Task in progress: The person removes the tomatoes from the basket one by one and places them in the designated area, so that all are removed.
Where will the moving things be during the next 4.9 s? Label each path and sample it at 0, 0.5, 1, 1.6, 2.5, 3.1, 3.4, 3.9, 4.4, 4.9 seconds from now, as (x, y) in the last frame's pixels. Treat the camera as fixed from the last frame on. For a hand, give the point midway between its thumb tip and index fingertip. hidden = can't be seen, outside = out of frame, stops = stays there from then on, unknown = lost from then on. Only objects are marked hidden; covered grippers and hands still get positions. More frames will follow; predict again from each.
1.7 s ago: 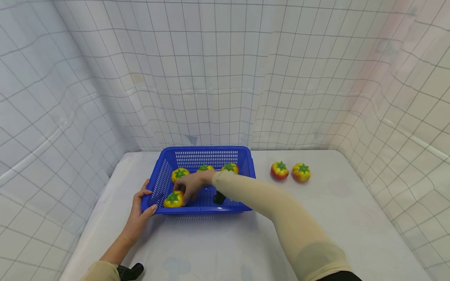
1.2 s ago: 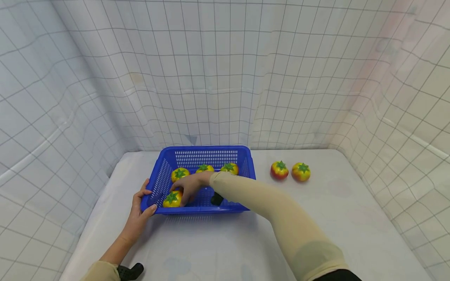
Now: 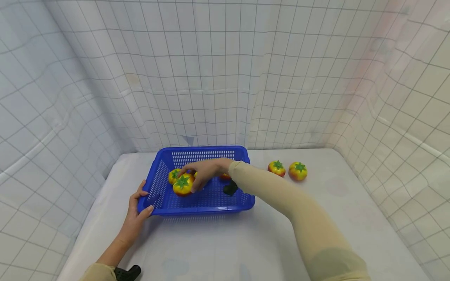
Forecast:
red and yellow tomato: (184, 184) (193, 175) (203, 169) (221, 158) (251, 151) (275, 151) (287, 152) (301, 153) (314, 156) (321, 163)
right hand: (178, 185) (188, 176) (199, 168) (216, 158) (245, 150) (268, 151) (280, 152) (295, 152) (307, 155) (315, 161)

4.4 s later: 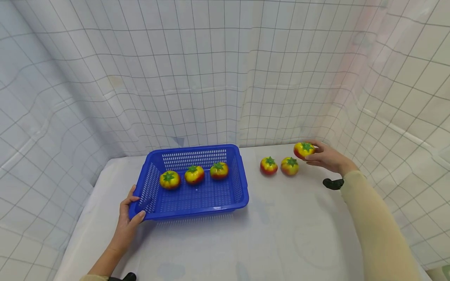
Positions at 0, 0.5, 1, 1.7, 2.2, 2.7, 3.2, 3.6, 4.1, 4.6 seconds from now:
red and yellow tomato: (304, 151) (311, 157) (311, 162) stops
right hand: (298, 150) (305, 156) (304, 161) (304, 163) (304, 164) (309, 165) (318, 159) (312, 153) (284, 150) (253, 153)

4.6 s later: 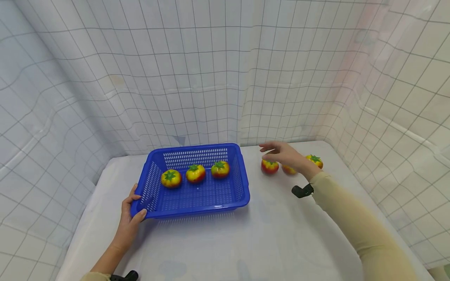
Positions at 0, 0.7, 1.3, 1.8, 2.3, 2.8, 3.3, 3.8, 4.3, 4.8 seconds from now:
red and yellow tomato: (220, 169) (220, 169) (220, 169) (220, 169) (220, 169) (220, 169) (219, 172) (218, 175) (215, 183) (215, 183)
right hand: (254, 152) (224, 156) (214, 159) (209, 161) (209, 163) (213, 165) (213, 169) (212, 174) (208, 182) (209, 183)

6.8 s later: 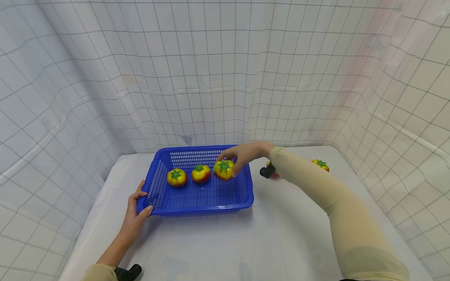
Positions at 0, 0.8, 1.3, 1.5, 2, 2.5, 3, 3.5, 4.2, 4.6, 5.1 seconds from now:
red and yellow tomato: (224, 169) (238, 164) (256, 160) (263, 161) (276, 170) (280, 180) (280, 187) stops
right hand: (218, 169) (231, 164) (249, 159) (256, 160) (270, 170) (274, 179) (274, 187) stops

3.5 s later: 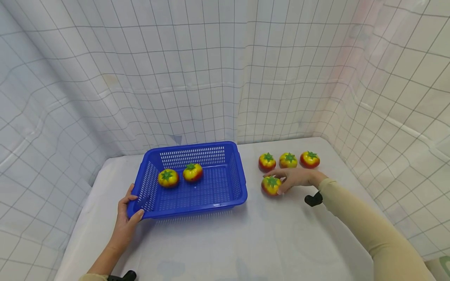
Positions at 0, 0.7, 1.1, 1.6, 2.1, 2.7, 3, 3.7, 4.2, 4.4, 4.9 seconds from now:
right hand: (265, 185) (264, 185) (264, 184) (265, 184) (265, 184) (267, 183) (273, 183) (279, 168) (252, 157) (239, 156) (218, 155)

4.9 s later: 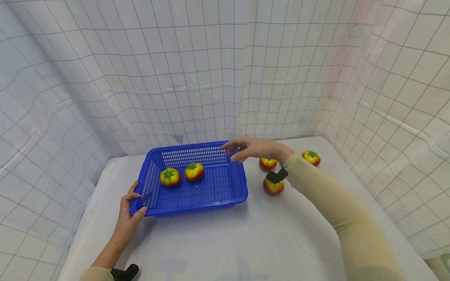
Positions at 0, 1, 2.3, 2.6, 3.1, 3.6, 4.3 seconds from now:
right hand: (219, 154) (187, 156) (188, 169) (187, 170) stops

